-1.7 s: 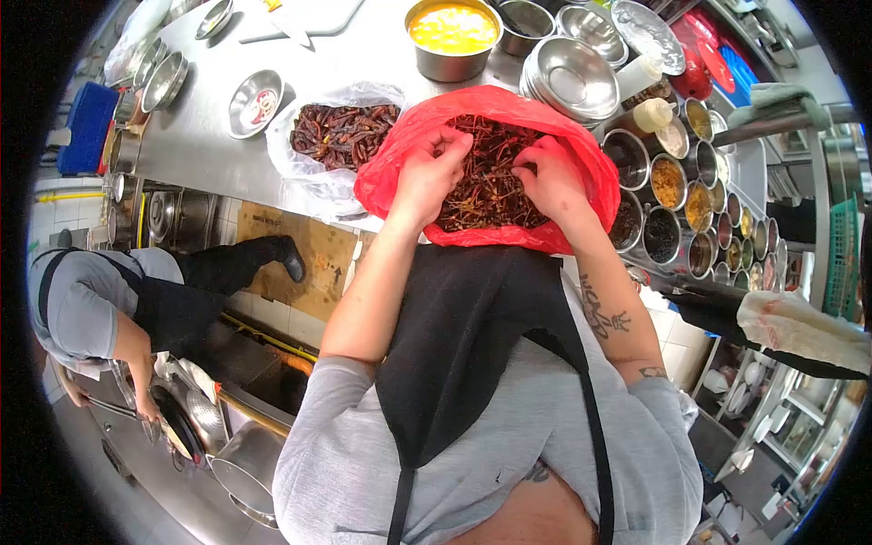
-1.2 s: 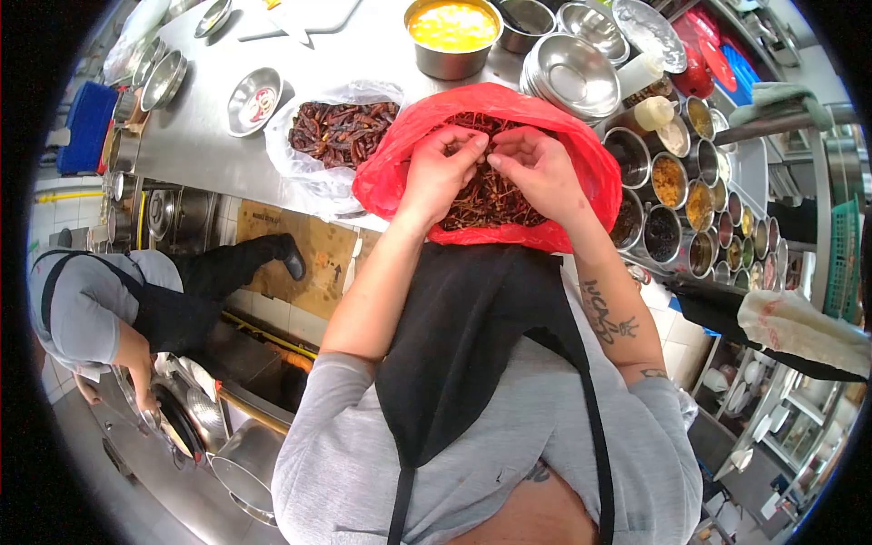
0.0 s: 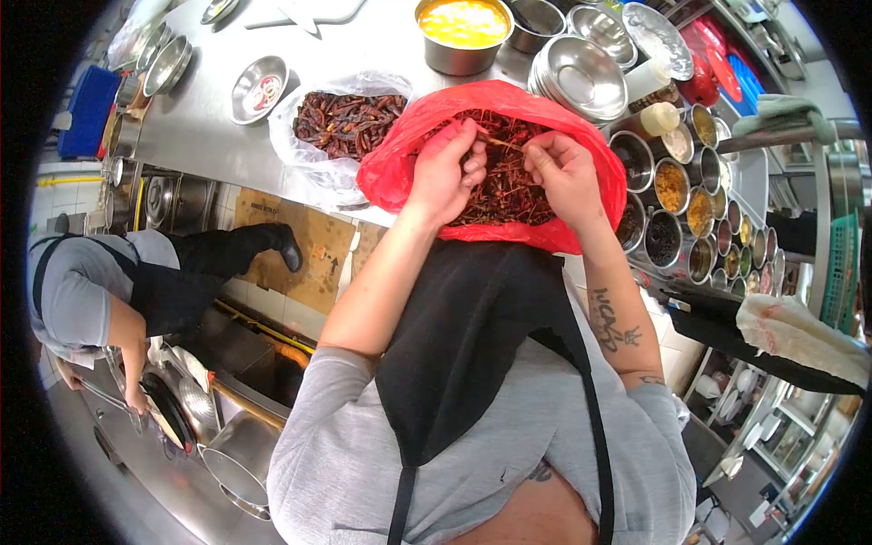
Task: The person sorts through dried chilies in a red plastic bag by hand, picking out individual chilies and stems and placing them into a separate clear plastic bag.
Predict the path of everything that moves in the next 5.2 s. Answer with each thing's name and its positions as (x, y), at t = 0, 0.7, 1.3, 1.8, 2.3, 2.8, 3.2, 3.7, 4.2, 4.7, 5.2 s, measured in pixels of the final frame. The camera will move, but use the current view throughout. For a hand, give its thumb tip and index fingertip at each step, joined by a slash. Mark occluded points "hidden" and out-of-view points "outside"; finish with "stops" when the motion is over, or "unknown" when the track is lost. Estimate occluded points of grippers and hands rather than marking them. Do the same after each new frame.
handful of dried chilies: (467, 154) (464, 145) (460, 153) (469, 164) (464, 160) (476, 162) (478, 168) (456, 161) (477, 162) (464, 155) (449, 163)
left hand: (467, 122)/(479, 135) (476, 126)/(484, 137) (463, 121)/(469, 137) (488, 137)/(485, 152) (488, 142)/(482, 155) (503, 150)/(511, 150) (491, 145)/(497, 158) (465, 128)/(469, 142) (510, 171)/(502, 161) (493, 148)/(485, 159) (465, 130)/(460, 147)
right hand: (529, 148)/(524, 152) (517, 163)/(514, 158) (532, 178)/(531, 168) (557, 168)/(553, 163) (531, 198)/(537, 187) (509, 171)/(517, 179) (501, 184)/(501, 185) (504, 197)/(494, 186) (509, 159)/(507, 157) (521, 147)/(520, 141) (521, 173)/(524, 161)

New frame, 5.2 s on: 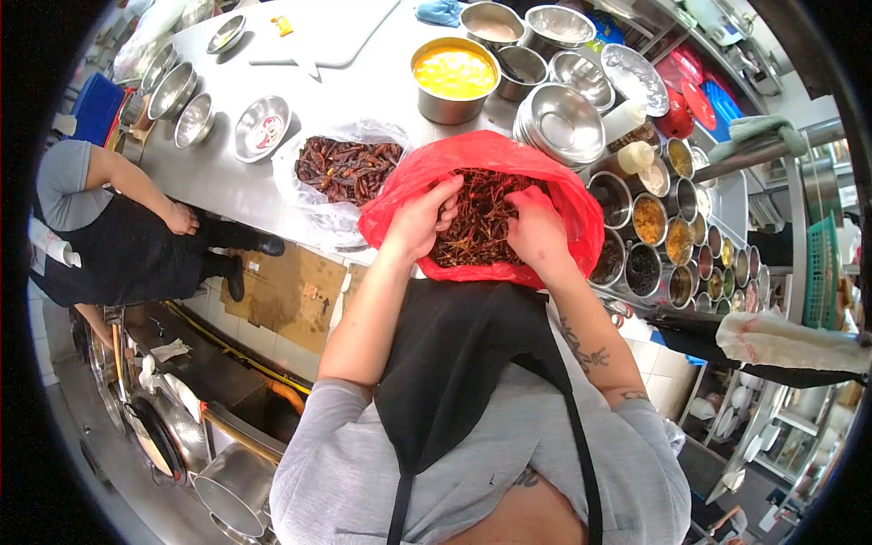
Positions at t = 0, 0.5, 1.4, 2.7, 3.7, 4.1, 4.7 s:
handful of dried chilies: (443, 210) (448, 199) (459, 214) (444, 216) (461, 209) (449, 206) (451, 192)
left hand: (457, 179)/(453, 195) (472, 188)/(469, 195) (464, 178)/(473, 194) (457, 180)/(454, 197) (475, 175)/(479, 188) (464, 178)/(463, 190) (481, 189)/(480, 195)
right hand: (507, 217)/(510, 206) (495, 214)/(498, 208) (493, 220)/(494, 224) (510, 235)/(509, 230) (495, 229)/(497, 227) (491, 236)/(484, 225) (488, 203)/(489, 203)

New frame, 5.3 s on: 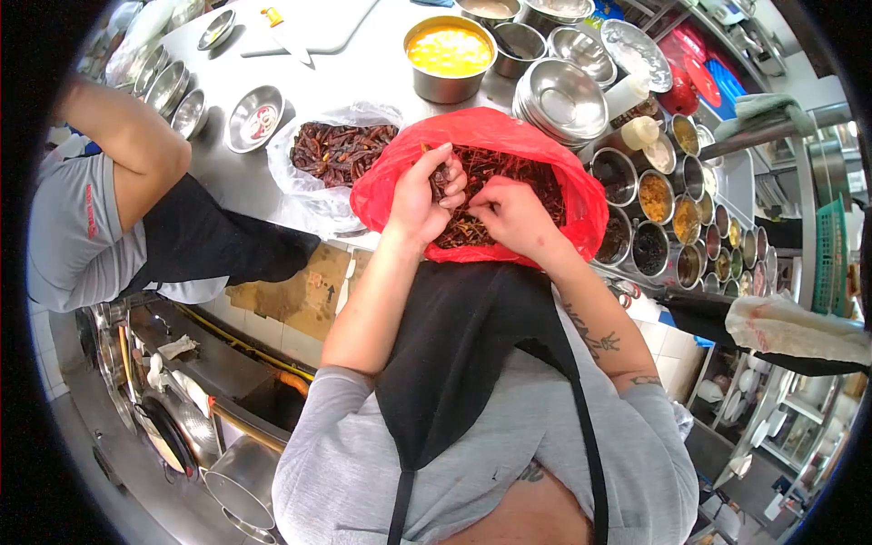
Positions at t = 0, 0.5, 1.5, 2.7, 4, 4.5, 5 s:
handful of dried chilies: (440, 180) (442, 183) (467, 189) (446, 183) (464, 186) (442, 172) (435, 173)
left hand: (443, 145)/(444, 164) (449, 152)/(453, 162) (496, 193)/(491, 188) (448, 150)/(463, 158) (493, 191)/(491, 181) (472, 167)/(474, 175) (466, 170)/(465, 173)
right hand: (475, 212)/(475, 203) (472, 219)/(470, 210) (496, 179)/(497, 182) (492, 215)/(482, 198) (511, 174)/(504, 177) (503, 170)/(500, 167) (483, 199)/(481, 196)

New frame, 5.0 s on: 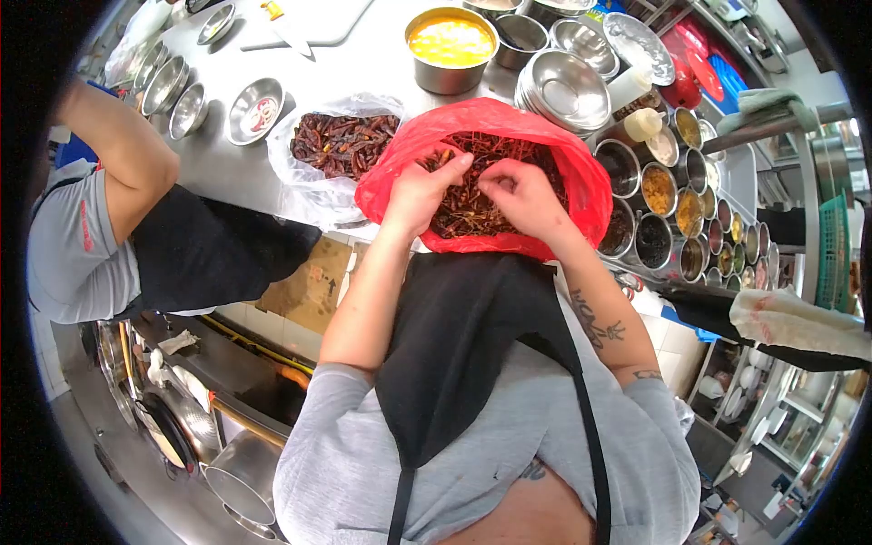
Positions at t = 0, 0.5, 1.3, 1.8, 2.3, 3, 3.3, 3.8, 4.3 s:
heap of dried chilies with stems: (482, 188) (482, 188) (482, 188) (482, 188) (495, 181) (498, 180) (497, 191) (499, 181) (502, 190)
handful of dried chilies: (437, 162) (474, 182) (440, 175) (339, 120) hidden hidden hidden hidden hidden
left hand: (468, 159)/(467, 162) (498, 187)/(494, 177) (469, 182)/(469, 174) (361, 131)/(359, 97) (503, 223)/(513, 190) (484, 193)/(483, 131) (474, 235)/(466, 152) (484, 190)/(484, 132) (503, 205)/(502, 138)
right hand: (486, 188)/(484, 186) (506, 166)/(501, 172) (512, 156)/(512, 154) (463, 201)/(458, 142) (506, 181)/(515, 142) (527, 132)/(523, 141) (524, 207)/(536, 166) (531, 174)/(536, 141) (525, 187)/(529, 150)

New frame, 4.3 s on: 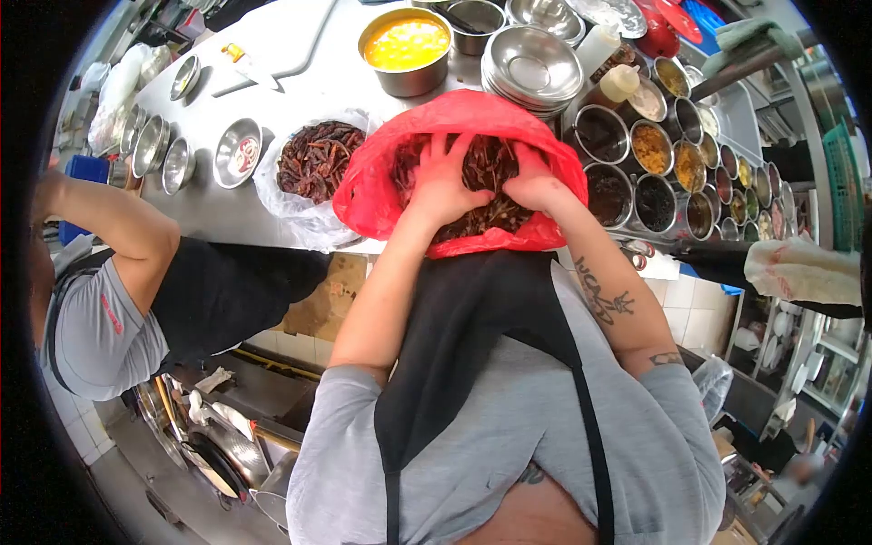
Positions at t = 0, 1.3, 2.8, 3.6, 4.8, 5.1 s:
heap of dried chilies with stems: (484, 181) (462, 172) stops
handful of dried chilies: hidden (480, 142) (433, 161) (453, 159) (419, 151) (420, 143)
left hand: (487, 197)/(471, 129) (472, 126)/(483, 137) (440, 132)/(441, 131) (472, 173)/(468, 163) (426, 127)/(427, 135) (446, 128)/(448, 133)
right hand: (509, 173)/(505, 134) (489, 154)/(487, 152) (490, 148)/(476, 138) (488, 138)/(486, 131) (478, 163)/(479, 148) (468, 149)/(471, 133)

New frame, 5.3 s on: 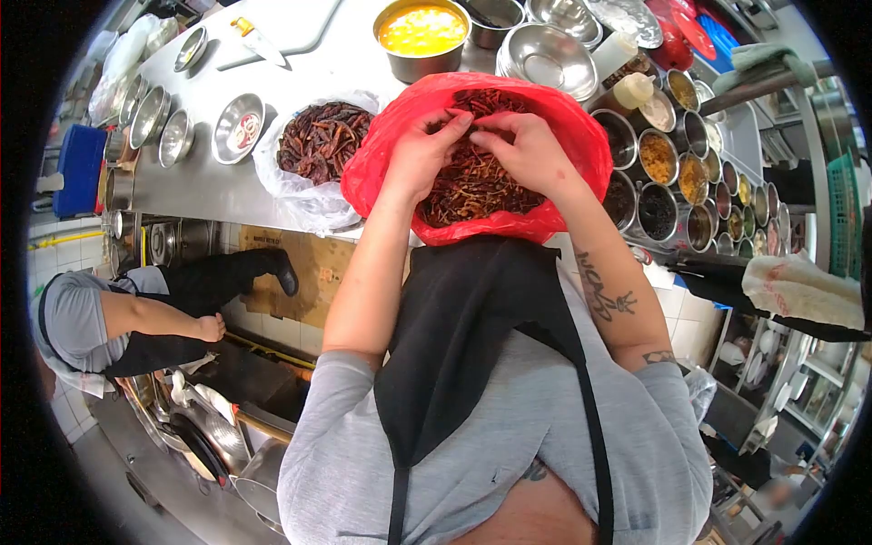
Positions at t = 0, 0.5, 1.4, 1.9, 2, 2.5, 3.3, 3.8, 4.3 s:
handful of dried chilies: (439, 128) (438, 130) (429, 112) (436, 121) (429, 136) (428, 149) (439, 139) (456, 157) (445, 135)
left hand: (466, 118)/(470, 121) (457, 114)/(466, 121) (456, 96)/(454, 97) (446, 106)/(452, 107) (430, 107)/(434, 108) (431, 113)/(434, 121) (465, 134)/(469, 135) (485, 167)/(479, 158) (469, 123)/(472, 132)
right hand: (479, 140)/(478, 128) (489, 142)/(482, 133) (489, 141)/(489, 142) (484, 139)/(482, 141) (480, 135)/(479, 133) (475, 173)/(477, 169) (497, 154)/(493, 147) (492, 166)/(488, 155) (492, 147)/(491, 146)

